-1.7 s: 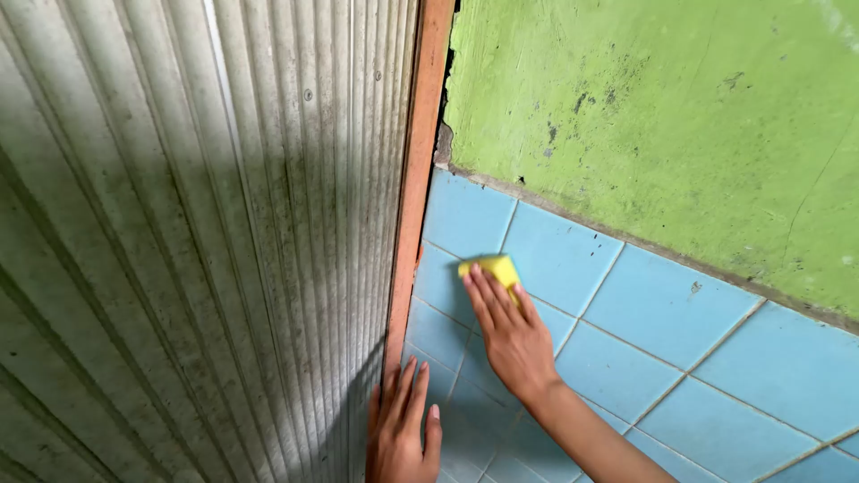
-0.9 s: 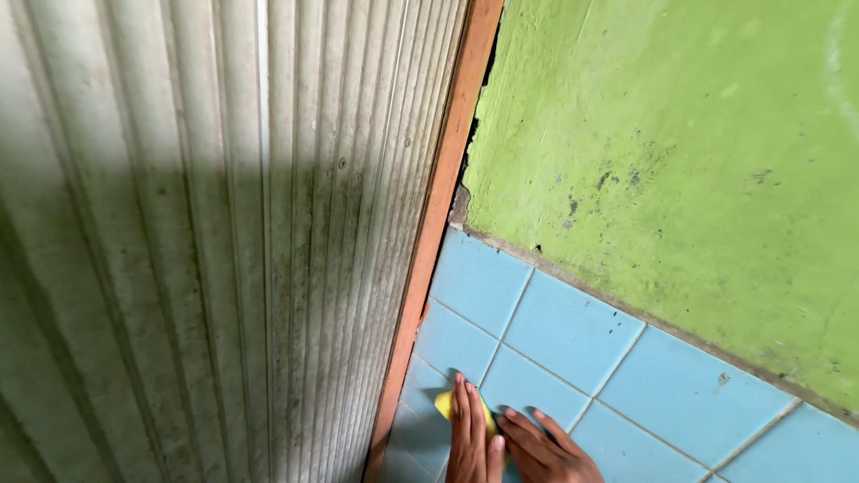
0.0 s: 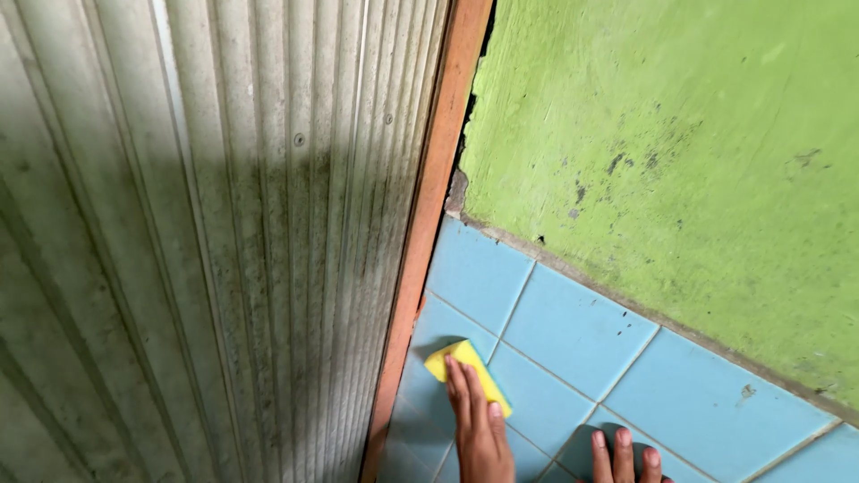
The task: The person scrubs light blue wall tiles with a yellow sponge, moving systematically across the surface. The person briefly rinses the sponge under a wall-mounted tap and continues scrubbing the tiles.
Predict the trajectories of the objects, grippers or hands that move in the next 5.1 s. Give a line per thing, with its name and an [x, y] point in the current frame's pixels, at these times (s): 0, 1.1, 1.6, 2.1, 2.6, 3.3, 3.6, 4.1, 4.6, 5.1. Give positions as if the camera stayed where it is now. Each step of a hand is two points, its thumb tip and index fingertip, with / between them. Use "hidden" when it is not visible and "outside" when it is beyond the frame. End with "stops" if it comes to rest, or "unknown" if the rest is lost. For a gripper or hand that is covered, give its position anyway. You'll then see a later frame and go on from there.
yellow sponge with green scouring side: [468, 377] [414, 414] [475, 453] [508, 414] [476, 476] [488, 395] [487, 450] outside outside outside
left hand: [489, 406]/[466, 370] [433, 421]/[403, 395] [537, 452]/[507, 408] [526, 439]/[502, 395] [496, 482]/[459, 453] [514, 423]/[477, 383] [509, 462]/[473, 423] outside/[473, 451] outside/[503, 477] outside
right hand: [566, 468]/[570, 430] outside outside outside outside outside outside outside outside outside

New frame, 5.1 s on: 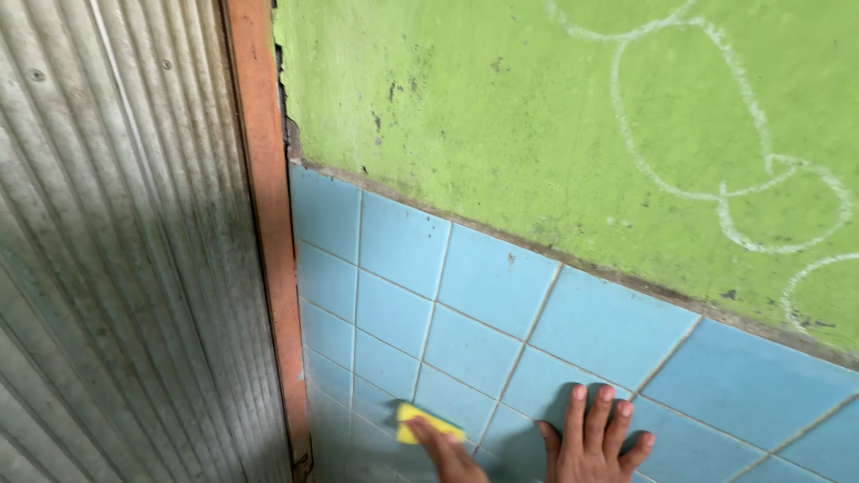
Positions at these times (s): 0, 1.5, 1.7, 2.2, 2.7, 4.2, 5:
yellow sponge with green scouring side: [428, 427] [416, 405] [440, 345] [534, 357] [499, 369] [523, 354] outside
left hand: [443, 415]/[410, 396] [436, 402]/[399, 385] [468, 376]/[437, 347] [554, 413]/[533, 371] [531, 412]/[505, 374] [558, 427]/[543, 388] outside
right hand: [541, 422]/[582, 389] outside/[685, 464] outside/[679, 465] outside/[697, 471] outside/[699, 474] outside/[696, 474] outside/[695, 474]

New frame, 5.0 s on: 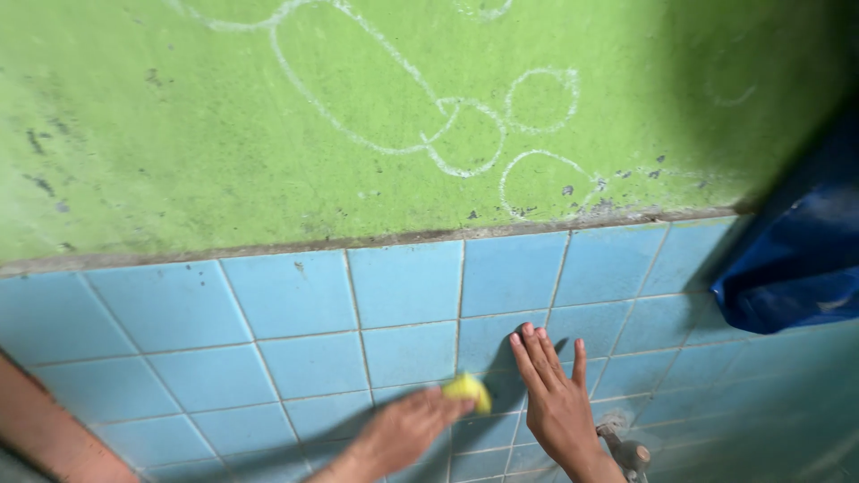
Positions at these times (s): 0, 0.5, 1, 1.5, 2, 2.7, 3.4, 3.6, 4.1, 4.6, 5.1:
yellow sponge with green scouring side: [467, 393] [503, 360] [499, 318] [535, 334] [623, 319] [488, 357] [590, 379] [566, 382] [558, 375] [664, 363] [730, 384]
left hand: [438, 424]/[468, 395] [472, 400]/[501, 368] [437, 373]/[448, 342] [434, 364]/[434, 326] [435, 369]/[434, 325] [423, 393]/[410, 350] [395, 418]/[382, 377] [402, 422]/[388, 382] [430, 427]/[415, 383] [478, 426]/[468, 384] [566, 407]/[556, 363]
right hand: [545, 377]/[517, 335] [550, 397]/[548, 357] [461, 355]/[503, 327] [498, 365]/[522, 335] [576, 362]/[628, 325] [496, 380]/[502, 351] [562, 396]/[579, 369] [521, 409]/[553, 388] [520, 393]/[555, 374] [639, 363]/[672, 353] [712, 375]/[727, 370]

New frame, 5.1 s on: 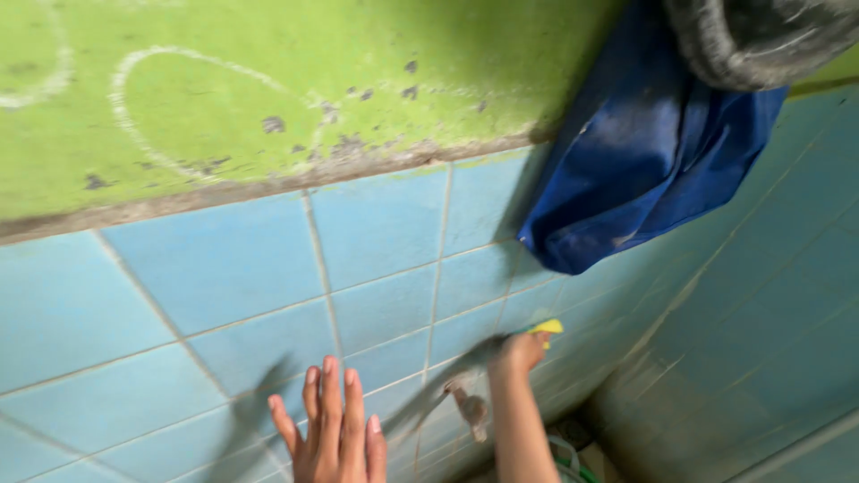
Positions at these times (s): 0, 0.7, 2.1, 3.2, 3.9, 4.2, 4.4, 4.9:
yellow sponge with green scouring side: [545, 330] [580, 277] outside outside outside outside outside outside
left hand: [369, 423]/[345, 377] [363, 420]/[335, 378] outside outside outside outside outside outside
right hand: [529, 326]/[543, 315] [547, 305]/[576, 279] outside outside outside outside outside outside

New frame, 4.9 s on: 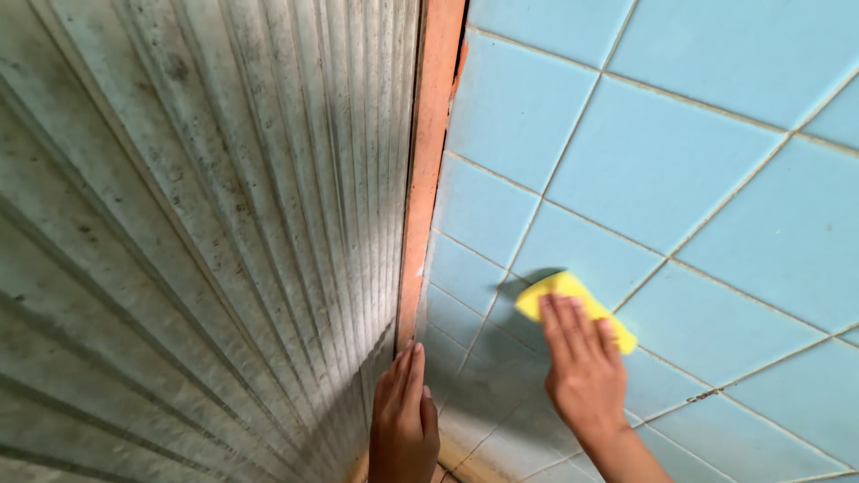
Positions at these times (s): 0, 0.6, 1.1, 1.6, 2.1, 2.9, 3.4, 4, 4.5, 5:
yellow sponge with green scouring side: [576, 311] [482, 278] [618, 321] [540, 375] [547, 401] [671, 412] [723, 440] outside outside outside
left hand: [420, 388]/[415, 347] [425, 391]/[420, 349] [432, 390]/[430, 346] [448, 389]/[445, 348] [470, 396]/[469, 352] [542, 414]/[538, 365] [556, 429]/[552, 378] [615, 482]/[618, 425] outside/[707, 467] outside
right hand: [562, 361]/[542, 317] [479, 325]/[466, 288] [591, 365]/[581, 320] [557, 411]/[542, 371] [548, 426]/[532, 396] [653, 461]/[644, 412] [694, 482]/[683, 438] outside outside outside

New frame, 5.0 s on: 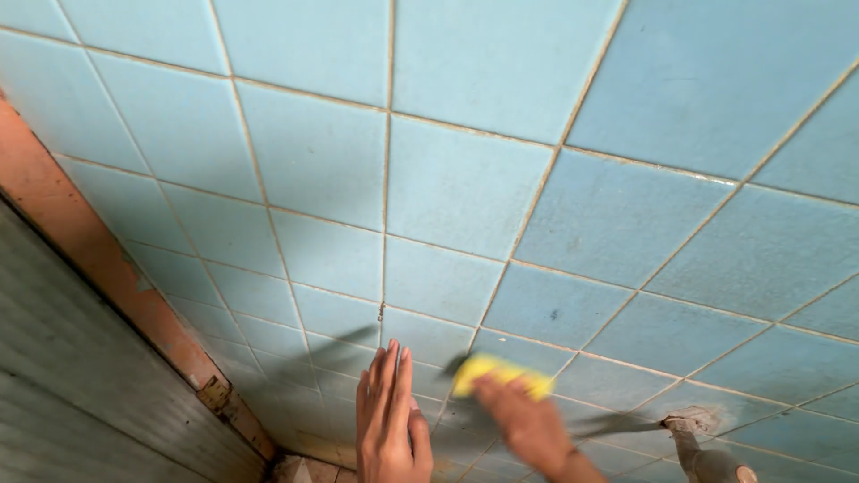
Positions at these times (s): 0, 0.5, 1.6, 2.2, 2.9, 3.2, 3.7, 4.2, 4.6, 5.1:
yellow sponge with green scouring side: [501, 378] [536, 365] hidden outside outside outside outside outside outside [610, 473]
tap handle: [741, 474] [741, 474] [741, 474] [741, 474] [741, 474] [741, 474] [747, 472] [774, 466] [764, 472] [752, 479]
left hand: [405, 407]/[400, 353] [406, 423]/[404, 370] outside outside outside outside outside [675, 479]/outside outside [570, 436]/[562, 414]
right hand: [510, 411]/[483, 385] [535, 399]/[511, 373] outside outside outside outside outside/[747, 461] outside/[780, 450] outside/[818, 468] outside/[638, 455]

